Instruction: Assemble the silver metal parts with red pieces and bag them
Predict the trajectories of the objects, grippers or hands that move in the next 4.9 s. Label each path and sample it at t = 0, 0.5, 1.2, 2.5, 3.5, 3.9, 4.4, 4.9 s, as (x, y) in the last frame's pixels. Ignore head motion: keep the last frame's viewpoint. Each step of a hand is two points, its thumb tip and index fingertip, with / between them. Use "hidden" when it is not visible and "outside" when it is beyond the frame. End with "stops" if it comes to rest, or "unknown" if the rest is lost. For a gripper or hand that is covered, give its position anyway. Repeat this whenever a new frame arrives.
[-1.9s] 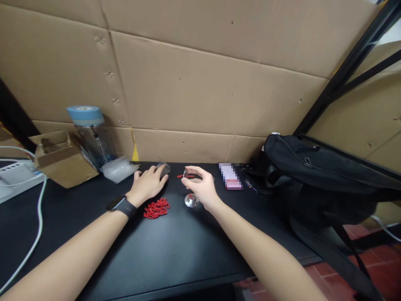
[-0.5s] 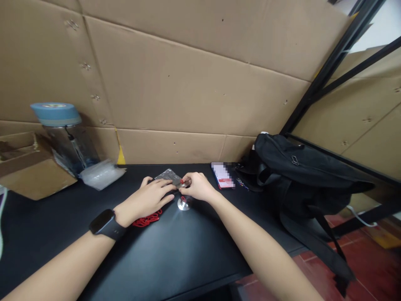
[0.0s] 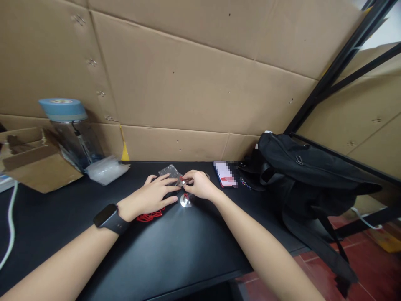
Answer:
silver disc assembly with red stem: (184, 181) (180, 181) (178, 179) (173, 175) (171, 172) (172, 174) (171, 175) (170, 179)
left hand: (177, 198)/(182, 189) (176, 201)/(181, 187) (171, 198)/(179, 191) (164, 177)/(163, 178) (163, 172)/(161, 173) (167, 179)/(166, 174) (163, 176)/(161, 165) (163, 179)/(166, 179)
right hand: (185, 186)/(181, 181) (184, 184)/(182, 183) (181, 180)/(181, 174) (180, 177)/(180, 177) (180, 172)/(180, 173) (180, 173)/(181, 174) (182, 174)/(177, 172) (179, 178)/(172, 178)

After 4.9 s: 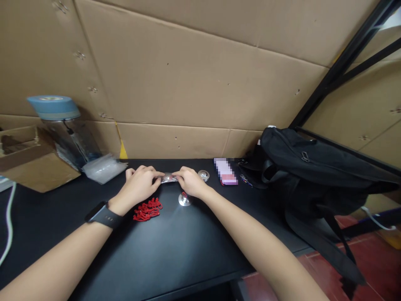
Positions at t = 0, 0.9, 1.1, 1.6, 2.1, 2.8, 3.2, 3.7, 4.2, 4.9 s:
silver disc assembly with red stem: (168, 177) (167, 175) (168, 171) (169, 170) (167, 172) (161, 171) (163, 168) (163, 164) stops
small clear plastic bag: (168, 177) (167, 175) (168, 172) (168, 170) (166, 173) (160, 171) (162, 168) stops
left hand: (161, 178)/(165, 178) (164, 177)/(163, 177) (165, 173)/(164, 173) (167, 171)/(166, 169) (164, 174)/(165, 170) (156, 170)/(157, 171) (157, 174)/(159, 166) (162, 176)/(168, 169) (163, 175)/(169, 169) (163, 176)/(167, 172)
right hand: (178, 176)/(171, 176) (174, 175)/(169, 175) (175, 172)/(170, 173) (171, 176)/(172, 168) (170, 179)/(171, 172) (186, 174)/(182, 170) (229, 158)/(225, 158) (224, 157)/(220, 155) (225, 160)/(220, 158) (229, 154)/(223, 150)

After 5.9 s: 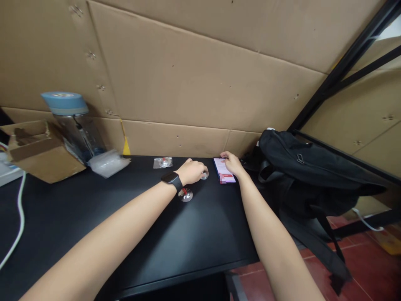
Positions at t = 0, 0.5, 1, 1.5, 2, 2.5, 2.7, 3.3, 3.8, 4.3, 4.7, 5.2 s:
silver disc with red center: (185, 195) (185, 195) (182, 192) (180, 192) stops
left hand: (205, 174)/(207, 175) (191, 176)/(193, 175) (182, 188)/(182, 190) (181, 187)/(184, 189) (167, 180)/(169, 180) stops
right hand: (227, 161)/(220, 156) (200, 173)/(198, 166) (189, 190)/(185, 187) (182, 196)/(183, 189) (177, 189)/(181, 175) (185, 176)/(192, 168) (187, 174)/(195, 167) (194, 175)/(200, 168) (199, 174)/(202, 169) stops

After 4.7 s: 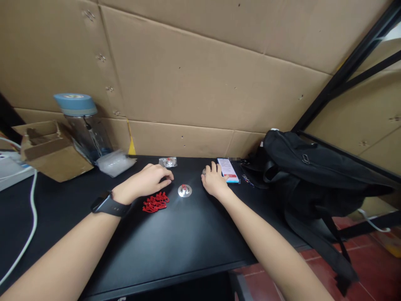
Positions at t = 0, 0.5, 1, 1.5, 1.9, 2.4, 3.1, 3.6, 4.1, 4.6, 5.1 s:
silver disc with red center: (184, 191) (184, 191) (184, 191) (184, 191) (189, 192) (191, 192) stops
small clear plastic bag: hidden hidden hidden hidden (128, 162) (169, 175) (169, 172) stops
small red plastic piece: hidden hidden hidden hidden hidden hidden hidden hidden hidden (172, 199) (177, 188)
left hand: (171, 181)/(173, 181) (170, 180)/(172, 181) (165, 180)/(169, 179) (155, 174)/(157, 171) (127, 162)/(122, 165) (160, 169)/(164, 171) (165, 196)/(165, 195) (163, 196)/(167, 197) (169, 193)/(166, 198) (168, 195)/(168, 200) (178, 185)/(175, 188)
right hand: (204, 174)/(206, 169) (205, 175)/(209, 170) (204, 177)/(209, 171) (189, 195)/(180, 188) (191, 191)/(184, 189) (192, 191)/(189, 191) (195, 197)/(189, 188) (213, 181)/(204, 174) (208, 178)/(202, 172) (208, 184)/(203, 174) (210, 184)/(205, 175)

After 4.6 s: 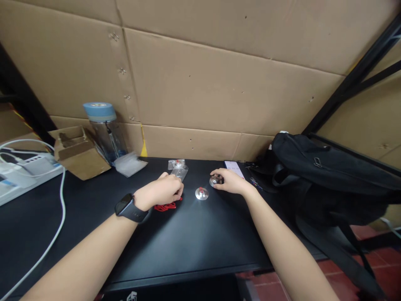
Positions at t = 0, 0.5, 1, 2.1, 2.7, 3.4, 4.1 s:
plain silver disc: (216, 181) (215, 180) (199, 171) (195, 175) (195, 174) (194, 190) (188, 179)
small red plastic piece: (181, 199) (186, 189) (194, 174) (189, 175) (191, 174) (195, 189) (185, 178)
left hand: (178, 195)/(177, 200) (187, 186)/(184, 189) (194, 176)/(194, 174) (191, 174)/(193, 175) (194, 174)/(194, 175) (198, 188)/(195, 190) (186, 176)/(186, 180)
right hand: (215, 186)/(210, 176) (217, 186)/(213, 177) (200, 183)/(199, 164) (195, 184)/(199, 169) (200, 176)/(200, 176) (199, 184)/(201, 186) (202, 192)/(199, 194)

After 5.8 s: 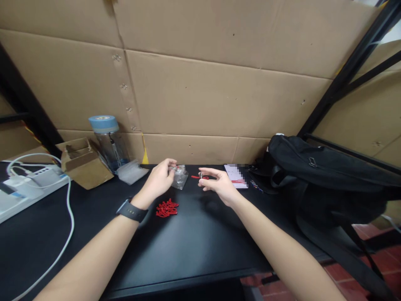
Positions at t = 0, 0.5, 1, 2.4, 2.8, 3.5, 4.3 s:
silver disc with red center: (202, 177) (212, 171) (206, 193) (195, 187) (197, 186) (194, 184) (194, 185)
plain silver disc: (200, 177) (211, 171) (205, 193) (194, 187) (197, 186) (193, 184) (193, 185)
small clear plastic bag: (180, 179) (186, 179) (191, 185) (190, 183) (193, 183) (192, 188) (191, 190)
small red plastic piece: (195, 177) (206, 172) (203, 191) (198, 187) (197, 186) stops
left hand: (174, 171)/(178, 164) (189, 192)/(193, 186) (186, 207)/(196, 202) (180, 205)/(197, 200) (177, 207)/(197, 202) unknown
right hand: (200, 182)/(199, 170) (210, 176)/(209, 164) (205, 198)/(204, 194) (198, 191)/(198, 186) (198, 189)/(198, 185) (207, 186)/(200, 184) (200, 194)/(198, 193)

